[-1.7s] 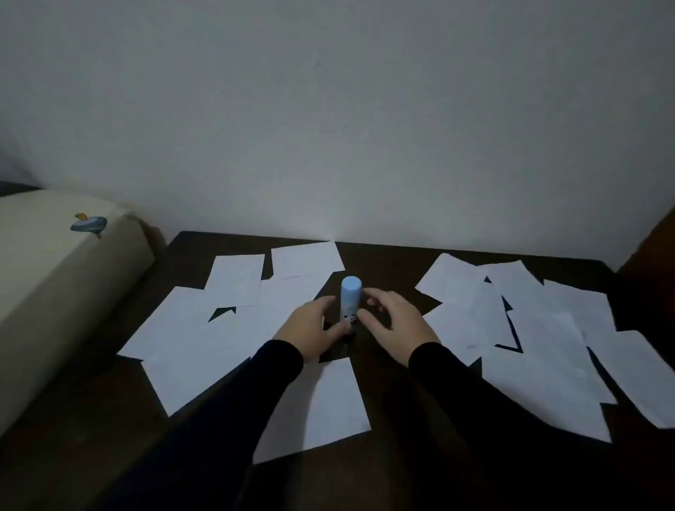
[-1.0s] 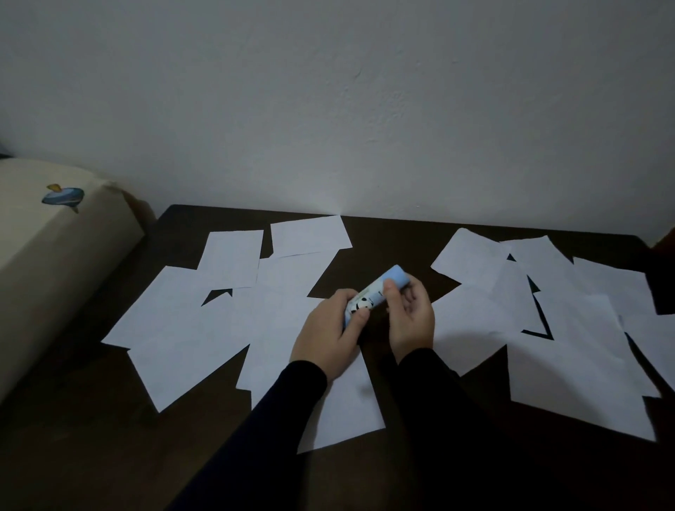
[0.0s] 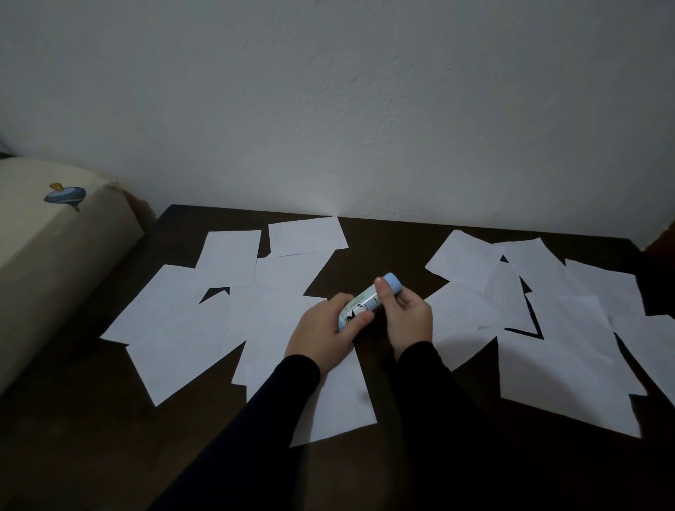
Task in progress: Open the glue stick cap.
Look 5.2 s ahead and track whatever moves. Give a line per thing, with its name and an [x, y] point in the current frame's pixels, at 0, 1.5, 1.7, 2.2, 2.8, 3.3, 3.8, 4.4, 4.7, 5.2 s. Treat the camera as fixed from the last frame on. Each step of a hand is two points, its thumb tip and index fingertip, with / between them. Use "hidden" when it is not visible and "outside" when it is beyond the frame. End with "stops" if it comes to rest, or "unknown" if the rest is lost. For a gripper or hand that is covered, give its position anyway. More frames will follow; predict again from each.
panda-print glue stick: [362, 305] [358, 297] [358, 300] [360, 306] [358, 302] [332, 281] [353, 281] [394, 303] [420, 335] [418, 342]
blue glue stick cap: [390, 283] [384, 273] [386, 277] [392, 283] [404, 284] [367, 296] stops
left hand: [371, 308]/[360, 305] [364, 301]/[358, 299] [366, 303]/[360, 300] [369, 306]/[361, 305] [359, 299]/[354, 325] [334, 288]/[338, 295] [357, 300]/[343, 281] [389, 328]/[382, 295] [387, 345]/[395, 335] [390, 368]/[385, 350]
right hand: [374, 278]/[375, 291] [378, 279]/[375, 279] [377, 280]/[372, 288] [378, 281]/[373, 287] [396, 280]/[389, 277] [356, 301]/[373, 279] [365, 302]/[376, 278] [398, 312]/[406, 296] [428, 343]/[420, 321] [428, 336]/[424, 324]

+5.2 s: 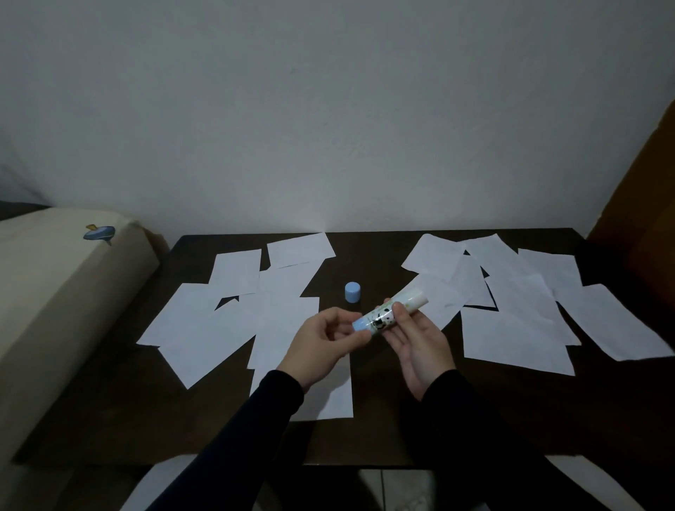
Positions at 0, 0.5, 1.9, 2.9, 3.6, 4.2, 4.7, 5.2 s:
left hand: [367, 332]/[364, 321] [364, 329]/[367, 329] [360, 331]/[368, 335] [365, 336]/[367, 331] [359, 330]/[370, 334] [363, 341]/[362, 327] [362, 333]/[367, 328] [355, 324]/[371, 337]

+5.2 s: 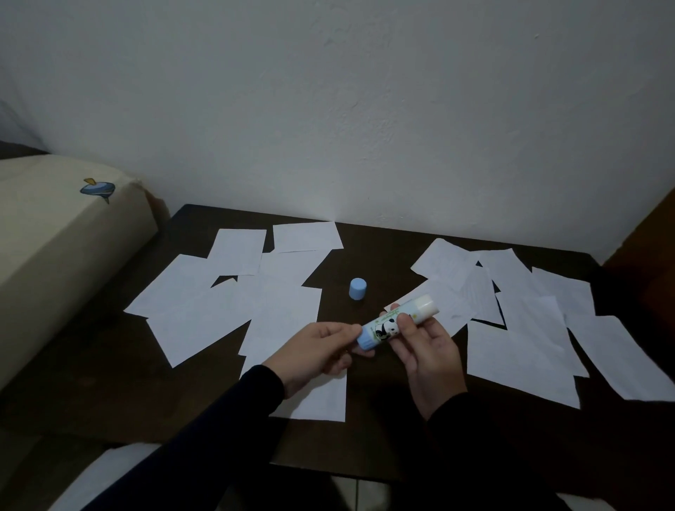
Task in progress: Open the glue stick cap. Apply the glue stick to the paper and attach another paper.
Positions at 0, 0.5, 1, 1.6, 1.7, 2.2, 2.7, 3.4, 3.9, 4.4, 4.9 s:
panda-print glue stick: [397, 321] [396, 320] [400, 320] [402, 319] [403, 319] [397, 320] [287, 288] [279, 301] [325, 289] [365, 323] [396, 326]
plain white paper sheet: [312, 396] [312, 396] [312, 396] [312, 396] [312, 396] [312, 396] [312, 396] [341, 378] [368, 381] [387, 384] [387, 384]
left hand: [361, 325]/[375, 341] [360, 324]/[373, 340] [363, 329]/[373, 334] [368, 336]/[371, 326] [362, 323]/[376, 333] [370, 346]/[370, 324] [302, 304]/[299, 300] [286, 323]/[274, 313] [333, 306]/[324, 279] [365, 309]/[371, 320] [406, 338]/[399, 316]
right hand: [403, 317]/[403, 303] [406, 316]/[400, 302] [409, 314]/[404, 301] [413, 314]/[407, 302] [413, 316]/[407, 304] [402, 318]/[400, 306] [337, 376]/[336, 345] [369, 382]/[366, 344] [391, 373]/[395, 340] [390, 392]/[395, 348] [392, 392]/[395, 353]

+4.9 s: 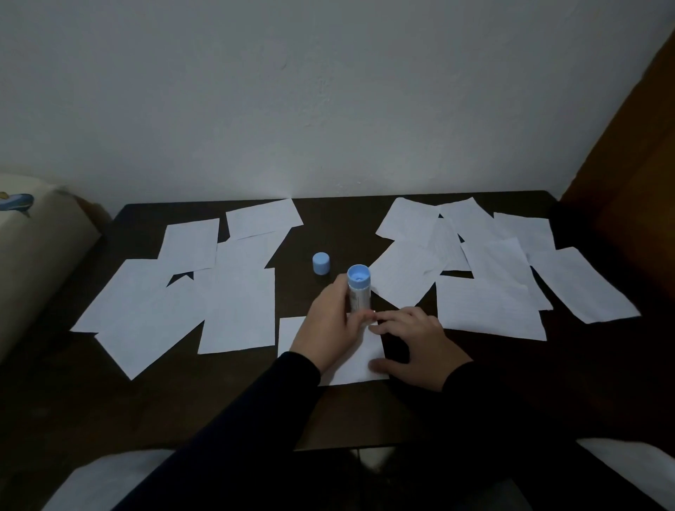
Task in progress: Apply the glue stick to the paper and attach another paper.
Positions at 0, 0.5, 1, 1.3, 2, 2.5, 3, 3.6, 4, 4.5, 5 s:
panda-print glue stick: [360, 294] [311, 295] [306, 292] [368, 341] [290, 351] [230, 309] [252, 280] [335, 307] [360, 334] [318, 337] [296, 271]
plain white paper sheet: [343, 358] [343, 358] [343, 358] [343, 358] [343, 358] [320, 359] [327, 357] [329, 334] [325, 317] [334, 333] [334, 333]
left hand: [372, 304]/[362, 283] [321, 308]/[311, 286] [328, 306]/[312, 279] [382, 359]/[378, 314] [310, 367]/[305, 330] [253, 306]/[230, 291] [272, 277]/[248, 263] [357, 316]/[337, 290] [374, 351]/[367, 311] [332, 355]/[326, 308] [316, 274]/[293, 257]
right hand: [365, 359]/[365, 321] [366, 358]/[366, 319] [370, 362]/[365, 319] [374, 366]/[366, 321] [360, 349]/[365, 311] [352, 339]/[353, 300] [363, 316]/[364, 321] [358, 321]/[372, 326] [366, 355]/[356, 317] [370, 357]/[351, 320] [352, 338]/[349, 312]

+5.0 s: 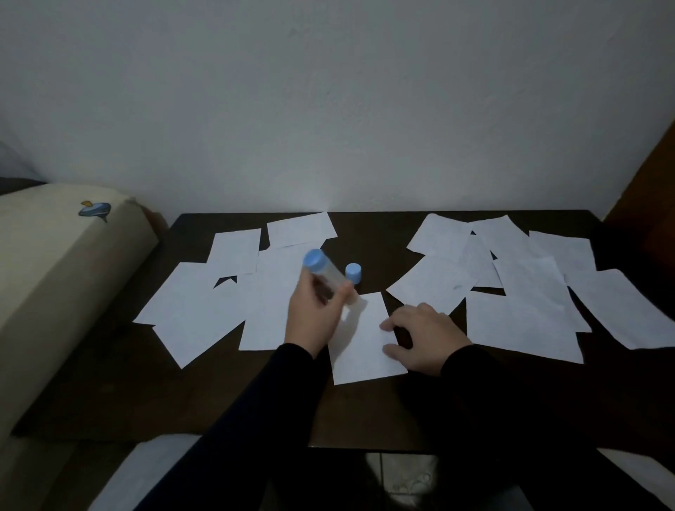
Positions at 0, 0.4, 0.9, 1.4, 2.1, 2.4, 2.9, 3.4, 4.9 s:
panda-print glue stick: [331, 276] [363, 270] [339, 273] [313, 256] [318, 271] [324, 273] stops
plain white paper sheet: [365, 339] [365, 339] [365, 339] [366, 337] [370, 338] [370, 340] [378, 342] [380, 342] [382, 369]
lined white paper sheet: [430, 287] [430, 287] [430, 287] [430, 287] [430, 287] [430, 287] [427, 284] [421, 289] [378, 329]
left hand: [350, 279]/[328, 264] [380, 279]/[364, 260] [350, 285]/[337, 266] [327, 257]/[320, 227] [330, 271]/[317, 266] [338, 283]/[318, 269] [378, 339]/[375, 307] [382, 341]/[363, 307] [344, 346]/[335, 350]
right hand: [380, 343]/[379, 319] [365, 337]/[371, 301] [366, 338]/[372, 302] [379, 338]/[376, 304] [365, 353]/[366, 318] [367, 356]/[362, 320] [414, 308]/[427, 285] [429, 321]/[429, 303] [416, 337]/[425, 333]

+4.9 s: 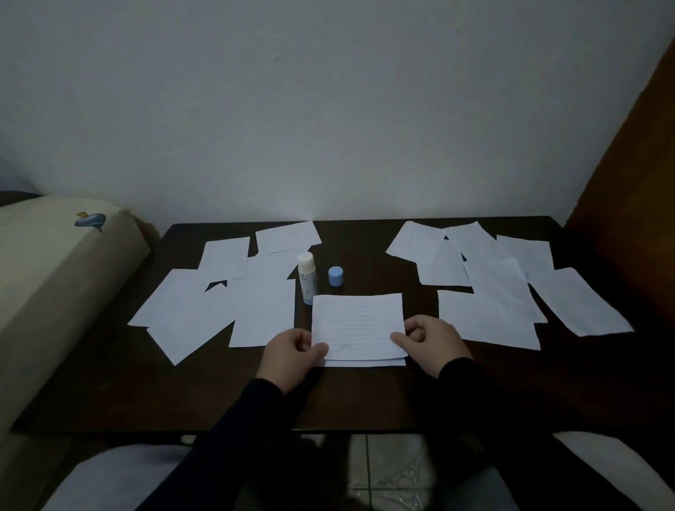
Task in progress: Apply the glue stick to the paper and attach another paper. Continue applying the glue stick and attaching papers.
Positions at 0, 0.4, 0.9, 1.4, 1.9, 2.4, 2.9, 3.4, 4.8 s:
panda-print glue stick: [308, 278] [308, 278] [308, 278] [308, 278] [308, 278] [308, 278] [308, 278] [308, 278] [238, 278]
lined white paper sheet: [358, 327] [358, 334] [358, 339] [357, 338] [357, 338] [357, 338] [357, 338] [354, 341] [359, 371]
left hand: [327, 343]/[318, 347] [326, 347]/[315, 344] [331, 338]/[305, 311] [359, 333]/[359, 308] [343, 340]/[329, 313] [355, 331]/[344, 305] [337, 341]/[319, 315] [314, 293]/[294, 279] [242, 275]/[229, 271]
right hand: [391, 333]/[400, 329] [390, 339]/[400, 331] [386, 330]/[399, 304] [364, 338]/[362, 309] [361, 353]/[370, 321] [358, 334]/[362, 309] [362, 347]/[388, 316] [360, 329]/[370, 308] [286, 306]/[288, 299]

